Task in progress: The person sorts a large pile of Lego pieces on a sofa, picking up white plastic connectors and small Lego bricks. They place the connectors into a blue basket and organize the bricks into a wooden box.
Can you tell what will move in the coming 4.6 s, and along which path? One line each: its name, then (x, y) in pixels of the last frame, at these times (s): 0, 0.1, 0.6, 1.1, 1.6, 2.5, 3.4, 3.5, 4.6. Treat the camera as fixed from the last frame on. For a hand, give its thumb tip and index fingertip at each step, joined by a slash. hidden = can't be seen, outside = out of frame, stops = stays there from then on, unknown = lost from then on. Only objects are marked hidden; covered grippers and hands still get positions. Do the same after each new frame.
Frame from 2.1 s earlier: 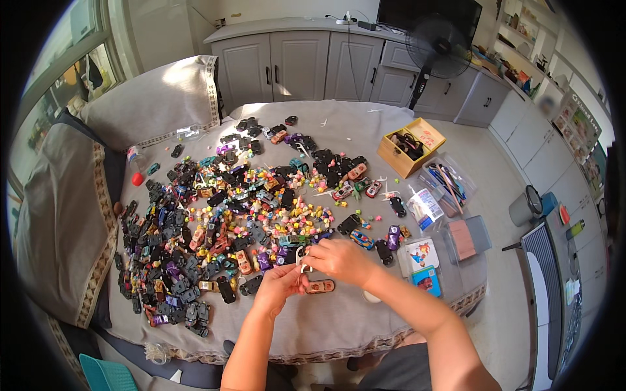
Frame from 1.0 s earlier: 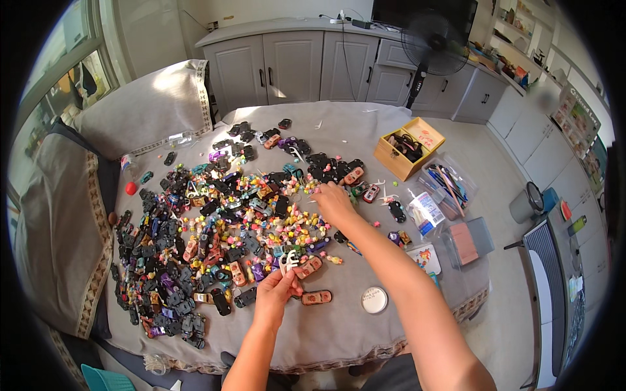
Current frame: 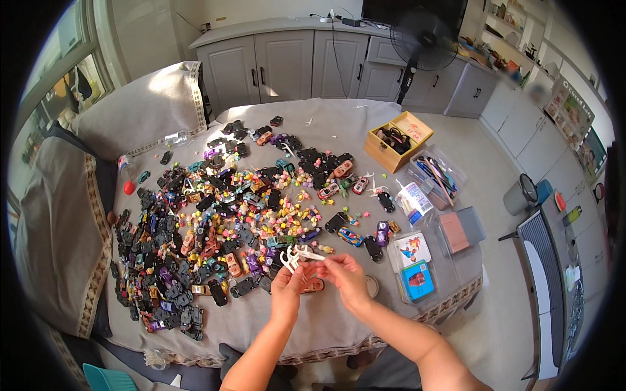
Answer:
bunch of white plastic picks: (291, 259) (291, 259) (275, 249) (279, 248) (279, 248) (308, 263) (303, 257) (303, 257) (288, 254)
white plastic pick: (378, 190) (378, 190) (378, 190) hidden hidden (324, 277) hidden hidden hidden
left hand: (299, 266)/(306, 264) (299, 268)/(305, 263) (280, 260)/(287, 255) (283, 259)/(289, 254) (283, 258)/(289, 253) (309, 272)/(316, 269) (299, 268)/(308, 268) (298, 268)/(307, 268) (286, 263)/(292, 261)
right hand: (329, 260)/(329, 259) (323, 266)/(322, 266) (326, 257)/(325, 249) (371, 197)/(370, 196) (371, 190)/(370, 190) (323, 259)/(319, 263) (317, 285)/(308, 274) (316, 285)/(308, 274) (353, 177)/(350, 173)

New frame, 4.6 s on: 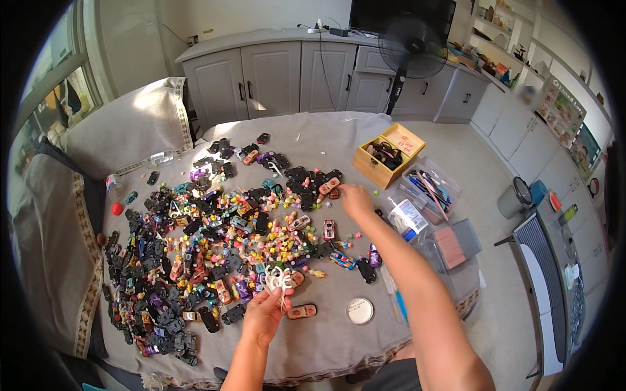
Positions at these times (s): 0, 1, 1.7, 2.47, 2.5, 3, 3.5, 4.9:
bunch of white plastic picks: (278, 281) (252, 277) (249, 274) (256, 276) stops
left hand: (277, 290)/(283, 287) (259, 287)/(263, 280) (252, 284)/(256, 281) (260, 288)/(263, 283) stops
right hand: (343, 196)/(340, 191) (279, 302)/(276, 296) (284, 195)/(274, 183) (340, 187)/(340, 183) (349, 181)/(350, 178) (402, 162)/(408, 154) (330, 172)/(336, 163) (313, 212)/(314, 205)

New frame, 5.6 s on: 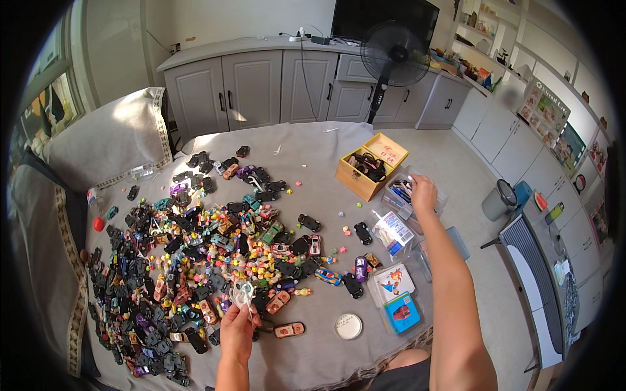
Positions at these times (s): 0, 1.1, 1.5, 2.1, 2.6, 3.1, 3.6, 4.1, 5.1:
bunch of white plastic picks: (242, 294) (245, 296) (237, 292) (221, 289) (213, 296) (198, 300) (191, 300) (194, 298) (200, 297)
left hand: (245, 305)/(249, 304) (246, 306)/(251, 305) (237, 302)/(243, 301) (225, 300)/(230, 300) (221, 304)/(223, 296) (206, 305)/(210, 302) (200, 303)/(204, 303) (202, 303)/(206, 302) (209, 302)/(212, 300)
right hand: (413, 182)/(412, 177) (410, 189)/(408, 183) (286, 193)/(280, 189) (260, 196)/(257, 196) (229, 303)/(228, 300) (218, 305)/(216, 302) (225, 242)/(220, 226) (300, 229)/(297, 226) (243, 245)/(238, 243)

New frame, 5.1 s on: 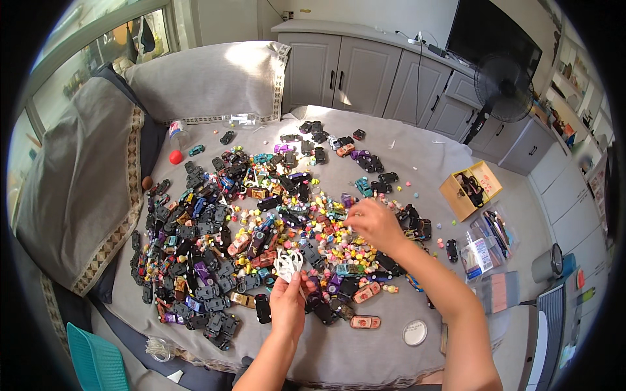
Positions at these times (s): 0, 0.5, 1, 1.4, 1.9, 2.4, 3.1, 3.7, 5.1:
bunch of white plastic picks: (288, 265) (274, 263) (242, 259) (235, 261) (210, 262) (188, 268) (187, 267) (191, 268) (211, 269)
left hand: (296, 273)/(300, 271) (278, 271)/(284, 265) (252, 266)/(253, 261) (246, 268)/(247, 260) (219, 269)/(220, 263) (197, 271)/(198, 265) (196, 271)/(198, 266) (201, 272)/(203, 266) (222, 273)/(225, 269)
right hand: (352, 226)/(349, 223) (304, 288)/(292, 278) (340, 285)/(332, 270) (396, 242)/(393, 237) (293, 247)/(285, 223) (318, 249)/(309, 235) (278, 248)/(275, 248) (275, 250)/(281, 245) (263, 236)/(257, 222)

